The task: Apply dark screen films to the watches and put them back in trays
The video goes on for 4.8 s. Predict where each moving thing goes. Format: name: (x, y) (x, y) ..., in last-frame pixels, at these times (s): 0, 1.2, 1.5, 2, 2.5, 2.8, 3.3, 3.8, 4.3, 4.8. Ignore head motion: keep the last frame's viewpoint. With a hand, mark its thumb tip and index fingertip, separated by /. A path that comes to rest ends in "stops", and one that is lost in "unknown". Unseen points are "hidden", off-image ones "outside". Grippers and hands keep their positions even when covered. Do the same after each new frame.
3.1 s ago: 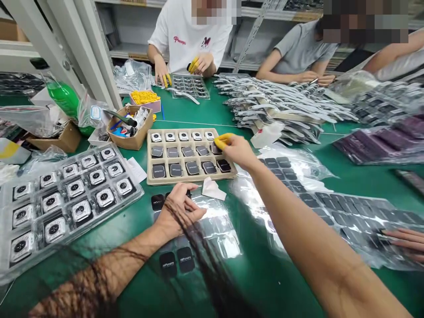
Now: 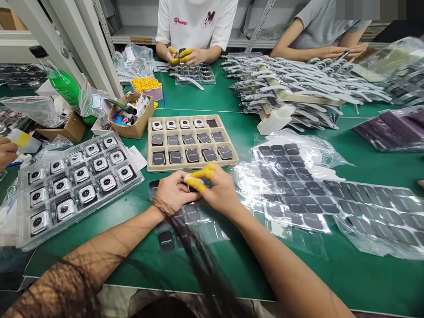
square smartwatch: (189, 185) (195, 178) (192, 176) (200, 185) (198, 188) (197, 188) (196, 186) (195, 186) (196, 187) (218, 118)
white wiping cloth: (188, 179) (214, 174) stops
left hand: (201, 198)/(195, 182) (208, 200)/(193, 176) (208, 197)/(193, 175) (203, 202)/(202, 179) (200, 201)/(202, 181) (199, 201)/(202, 181) (201, 201)/(201, 182) (202, 200)/(201, 181) (198, 199)/(202, 182) (205, 198)/(200, 174)
right hand: (193, 180)/(193, 183) (185, 217)/(181, 214) (188, 218)/(183, 232) (190, 182)/(203, 181) (190, 183)/(202, 182) (190, 184)/(202, 181) (186, 189)/(198, 181) (187, 181)/(199, 174) (189, 185)/(199, 173) (216, 114)/(223, 119)

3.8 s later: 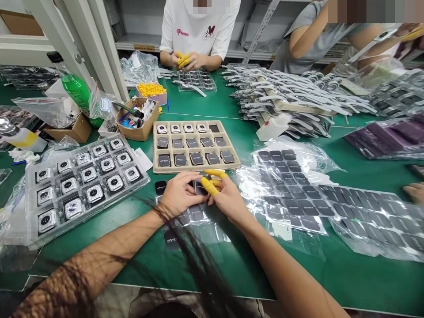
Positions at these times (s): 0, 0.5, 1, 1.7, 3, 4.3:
square smartwatch: (200, 186) (201, 188) (223, 123) hidden (214, 130) (214, 130)
square smartwatch: (201, 128) (201, 128) (201, 128) (200, 129) (193, 182) (200, 183)
white wiping cloth: (218, 176) (218, 176) (218, 176) (218, 176) (218, 176) (205, 171)
right hand: (192, 181)/(203, 175) (194, 185)/(203, 175) (220, 119)/(226, 124) (207, 128)/(208, 127) unknown

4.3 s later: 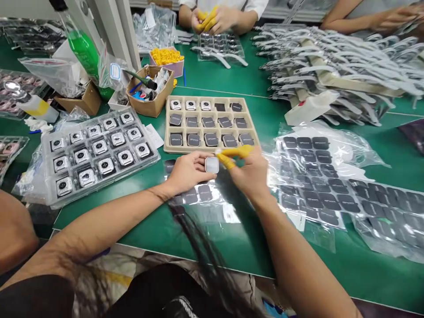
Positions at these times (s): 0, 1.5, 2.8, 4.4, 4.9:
square smartwatch: (212, 164) (213, 169) (213, 174) (212, 175) (244, 114)
white wiping cloth: (219, 153) (243, 162) stops
left hand: (215, 179)/(213, 161) (217, 186)/(217, 164) (213, 185)/(218, 167) (216, 189)/(215, 173) (217, 185)/(215, 163)
right hand: (219, 163)/(218, 163) (225, 193)/(238, 192) (210, 168)/(219, 168) unknown

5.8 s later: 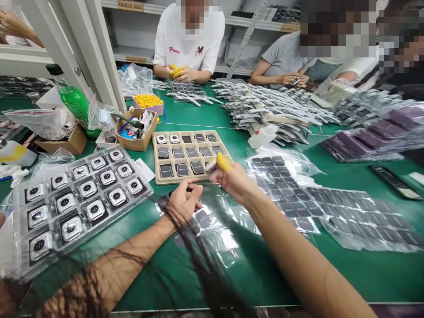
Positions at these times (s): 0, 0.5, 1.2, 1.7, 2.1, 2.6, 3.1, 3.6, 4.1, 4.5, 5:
square smartwatch: (212, 166) (207, 190) (205, 191) (205, 196) (205, 197) (200, 186) (202, 192) (200, 192) (201, 193) (198, 189) (196, 189)
white wiping cloth: (229, 185) (229, 185) (229, 185) (227, 186) (204, 193) (223, 178) stops
clear sheet of dark films: (202, 228) (202, 228) (202, 228) (202, 228) (202, 228) (205, 224) (205, 222) (201, 225) (194, 224) stops
left hand: (206, 188)/(199, 184) (208, 196)/(197, 182) (223, 208)/(201, 187) (220, 212)/(202, 189) (217, 215)/(205, 192) (217, 201)/(198, 181) (217, 208)/(199, 185) (213, 207)/(201, 189) (212, 208)/(201, 189) (211, 203)/(199, 187) (214, 208)/(198, 185)
right hand: (202, 155)/(206, 166) (201, 193)/(206, 181) (250, 181)/(242, 184) (221, 185)/(224, 186) (202, 197)/(199, 199) (206, 222)/(203, 212) (231, 224)/(235, 231) (211, 207)/(206, 204) (195, 215)/(193, 212) (198, 211)/(196, 214) (200, 217)/(198, 221)

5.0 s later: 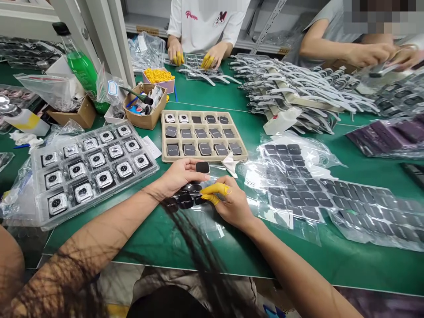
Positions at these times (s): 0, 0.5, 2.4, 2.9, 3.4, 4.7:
square smartwatch: (202, 167) (210, 178) (210, 180) (209, 177) (211, 179) hidden
left hand: (219, 186)/(204, 165) (215, 195)/(214, 175) (211, 193)/(212, 174) (214, 191)/(210, 173) (210, 191)/(211, 171) (214, 196)/(211, 172)
right hand: (204, 195)/(201, 199) (209, 172)/(219, 175) (206, 172)/(212, 175) (204, 166)/(212, 166) (206, 184)/(209, 163) (177, 117)/(188, 111)

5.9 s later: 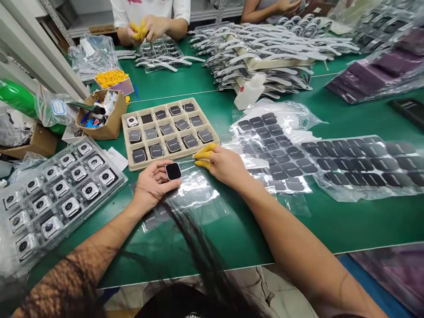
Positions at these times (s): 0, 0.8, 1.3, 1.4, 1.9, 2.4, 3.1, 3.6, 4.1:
square smartwatch: (173, 171) (163, 182) (162, 173) (165, 176) (165, 174) (180, 183) stops
white wiping cloth: (201, 160) (171, 177) (209, 159) stops
dark screen film: hidden hidden hidden hidden (210, 215) (182, 182) stops
left hand: (188, 185)/(171, 165) (187, 193)/(178, 172) (183, 182)/(173, 165) (186, 185)/(176, 168) (188, 187)/(175, 167) (186, 194)/(186, 175) stops
right hand: (199, 161)/(194, 158) (179, 171)/(177, 172) (170, 207)/(164, 198) (171, 201)/(166, 198) (187, 207)/(203, 203) (173, 181)/(187, 175) (172, 179)/(187, 174) (169, 182)/(182, 168) (175, 179)/(181, 168)

